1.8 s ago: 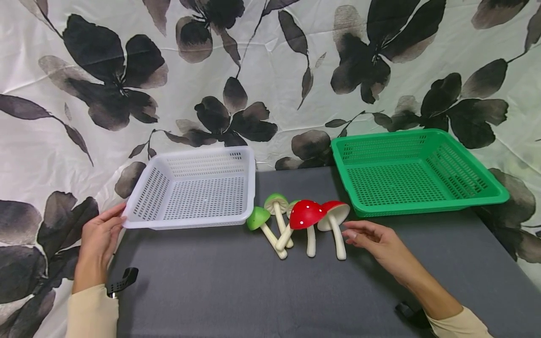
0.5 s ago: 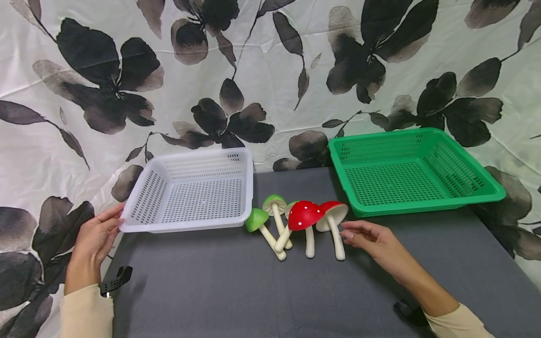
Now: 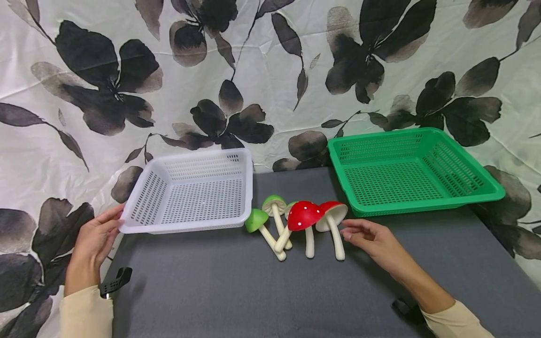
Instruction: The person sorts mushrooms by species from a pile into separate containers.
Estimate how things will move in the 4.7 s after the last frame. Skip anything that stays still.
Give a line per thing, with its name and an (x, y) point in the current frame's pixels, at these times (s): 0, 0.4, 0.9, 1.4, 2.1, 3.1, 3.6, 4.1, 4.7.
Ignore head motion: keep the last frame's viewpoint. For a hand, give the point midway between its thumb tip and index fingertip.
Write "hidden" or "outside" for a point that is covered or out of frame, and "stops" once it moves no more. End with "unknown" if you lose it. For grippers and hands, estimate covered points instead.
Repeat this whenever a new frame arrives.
red-capped toy mushroom: (333, 223) (333, 223) (333, 223) (333, 223) (334, 224) (348, 236) (343, 226) (326, 211) (307, 198)
right hand: (350, 229) (350, 227) (348, 227) (343, 226) (340, 230) (358, 243) (354, 235) (336, 221) (317, 205)

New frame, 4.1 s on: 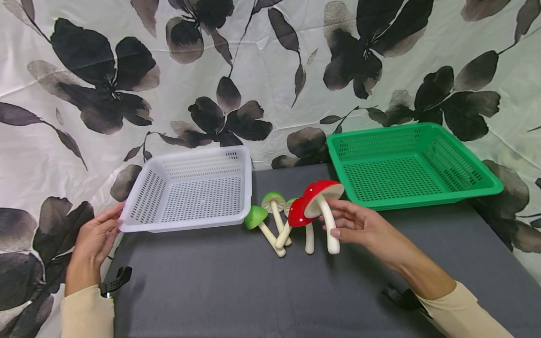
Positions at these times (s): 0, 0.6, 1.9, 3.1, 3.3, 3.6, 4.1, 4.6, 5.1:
red-capped toy mushroom: (325, 207) (305, 194) (261, 177) (220, 171) (214, 170) (206, 169) (196, 167) (188, 165) (180, 168)
right hand: (335, 217) (316, 202) (271, 183) (232, 179) (225, 179) (217, 178) (204, 174) (194, 171) (187, 175)

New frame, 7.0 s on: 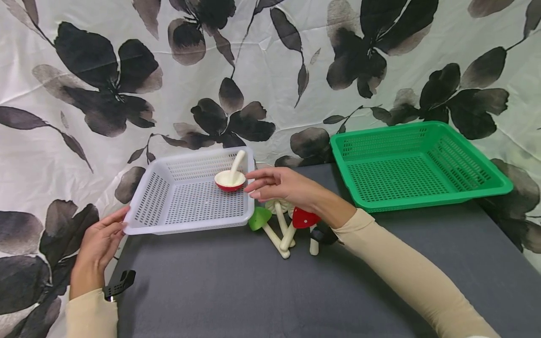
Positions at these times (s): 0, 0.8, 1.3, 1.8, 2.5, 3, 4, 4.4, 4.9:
red-capped toy mushroom: (309, 223) (309, 223) (309, 223) (309, 223) (316, 221) (317, 220) (313, 221) (311, 219) (312, 210)
right hand: (256, 185) (293, 196) (317, 209) (330, 219) (337, 227) (337, 231) (324, 230) (320, 230) (321, 221)

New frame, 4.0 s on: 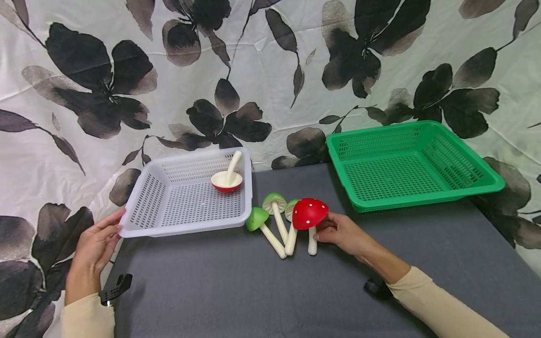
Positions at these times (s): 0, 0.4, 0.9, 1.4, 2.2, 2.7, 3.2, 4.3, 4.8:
red-capped toy mushroom: (310, 222) (308, 220) (309, 211) (308, 205) (301, 193) (299, 188) (294, 185) (272, 176) (257, 172)
right hand: (321, 229) (317, 230) (318, 221) (318, 214) (311, 200) (307, 198) (302, 195) (279, 187) (264, 182)

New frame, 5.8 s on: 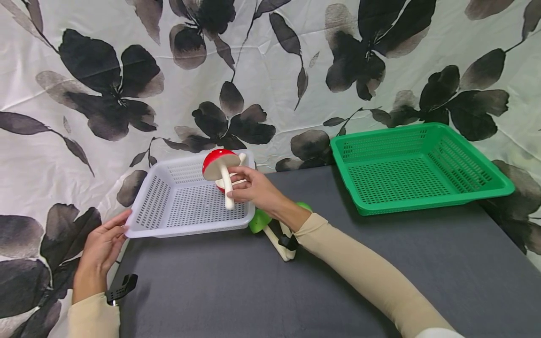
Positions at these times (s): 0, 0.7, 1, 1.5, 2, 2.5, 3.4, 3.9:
red-capped toy mushroom: (223, 172) (202, 202) stops
right hand: (232, 183) (243, 187) (253, 188) (269, 191) (285, 196) (295, 198) (308, 219) (311, 225)

